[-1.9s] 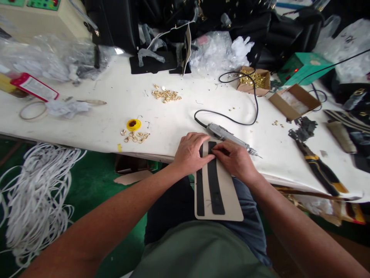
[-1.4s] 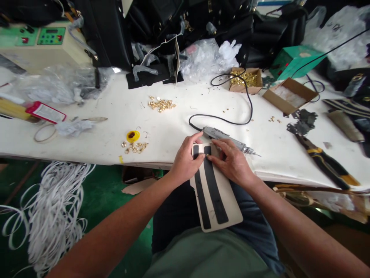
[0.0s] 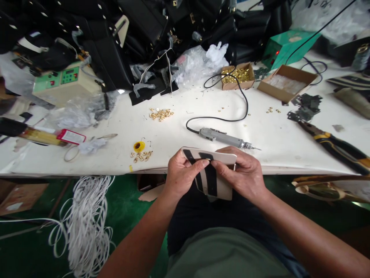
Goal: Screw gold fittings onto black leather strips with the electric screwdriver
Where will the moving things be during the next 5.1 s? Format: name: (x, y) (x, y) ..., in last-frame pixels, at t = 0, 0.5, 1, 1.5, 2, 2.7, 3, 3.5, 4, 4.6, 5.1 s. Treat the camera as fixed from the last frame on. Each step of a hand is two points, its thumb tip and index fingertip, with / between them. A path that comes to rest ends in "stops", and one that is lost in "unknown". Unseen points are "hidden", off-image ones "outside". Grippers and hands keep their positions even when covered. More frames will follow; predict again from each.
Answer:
beige panel with black leather strips: (210, 171) (212, 169) (209, 189) (220, 233) (227, 239) (215, 222) (224, 231) (226, 235) (222, 223) (223, 225) (219, 212)
left hand: (210, 162)/(201, 155) (209, 170)/(201, 164) (205, 192)/(197, 183) (213, 216)/(209, 219) (213, 221)/(216, 229) (207, 184)/(201, 173) (208, 181)/(203, 173) (208, 183)/(202, 177) (209, 183)/(202, 175) (208, 179)/(202, 172) (206, 176)/(201, 169)
right hand: (214, 164)/(214, 165) (220, 175)/(212, 167) (211, 182)/(204, 185) (217, 223)/(212, 214) (219, 234)/(220, 223) (229, 178)/(216, 170) (212, 181)/(210, 170) (212, 182)/(211, 170) (214, 183)/(213, 172) (211, 178)/(209, 170) (209, 179)/(209, 171)

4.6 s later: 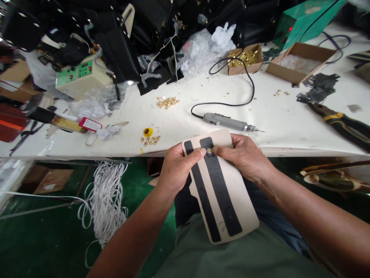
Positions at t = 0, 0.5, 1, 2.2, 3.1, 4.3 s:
beige panel with black leather strips: (220, 188) (217, 180) (214, 166) (216, 168) stops
grey corded electric screwdriver: (228, 122) (228, 122) (228, 122) (228, 122) (224, 121) (225, 104)
left hand: (207, 151)/(203, 147) (206, 149)/(203, 146) (207, 140)/(206, 139) (211, 142)/(212, 136) stops
right hand: (211, 150)/(210, 146) (209, 152)/(210, 147) (210, 137)/(211, 140) (211, 135)/(212, 135) (220, 127)/(224, 117) (235, 85)/(214, 105)

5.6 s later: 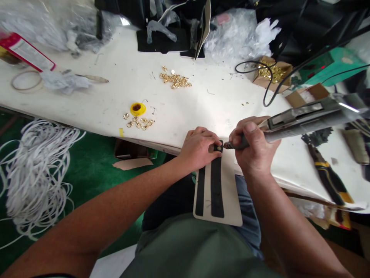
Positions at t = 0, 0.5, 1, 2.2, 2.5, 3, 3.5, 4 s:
grey corded electric screwdriver: (289, 124) (280, 126) (281, 128) (239, 134) stops
right hand: (245, 123)/(242, 135) (236, 128)/(238, 137) (234, 129)/(236, 140) (221, 148)/(218, 149) (220, 149)/(216, 148) (228, 144)/(228, 146) (275, 143)/(271, 144) (284, 133)/(280, 135)

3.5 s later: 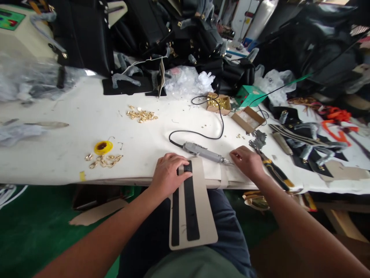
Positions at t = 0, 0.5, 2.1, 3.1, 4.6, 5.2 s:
beige panel with black leather strips: (191, 205) (191, 205) (191, 194) (191, 205) (193, 204) (194, 205)
right hand: (233, 154)/(231, 155) (236, 145)/(235, 146) (242, 120)/(244, 120) (236, 149)/(236, 152) (232, 151)/(233, 153) (199, 164)/(201, 167)

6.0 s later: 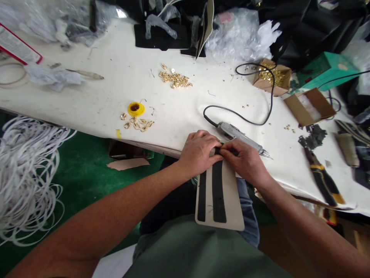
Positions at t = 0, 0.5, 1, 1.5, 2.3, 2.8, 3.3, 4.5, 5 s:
grey corded electric screwdriver: (241, 138) (241, 138) (241, 138) (241, 138) (241, 138) (241, 138) (256, 126) (311, 135) (284, 135)
right hand: (222, 150)/(221, 152) (220, 149)/(222, 152) (225, 152)/(220, 151) (225, 158)/(217, 152) (224, 156)/(217, 152) (231, 147)/(227, 144) (260, 133)/(251, 131) (291, 124)/(273, 132) (248, 129)/(249, 140)

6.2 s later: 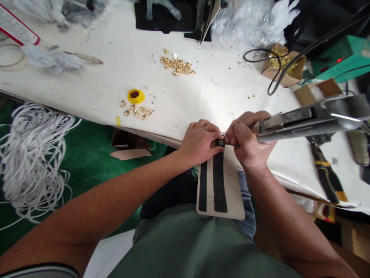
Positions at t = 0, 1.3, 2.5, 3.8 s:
beige panel with black leather strips: (220, 181) (224, 181) (222, 174) (154, 200)
grey corded electric screwdriver: (286, 125) (279, 121) (248, 126) (253, 167)
left hand: (223, 150)/(221, 142) (225, 148)/(221, 142) (221, 149)/(221, 130) (188, 210)/(148, 182)
right hand: (236, 123)/(235, 133) (240, 120)/(242, 130) (242, 128)/(246, 118) (152, 188)/(159, 176)

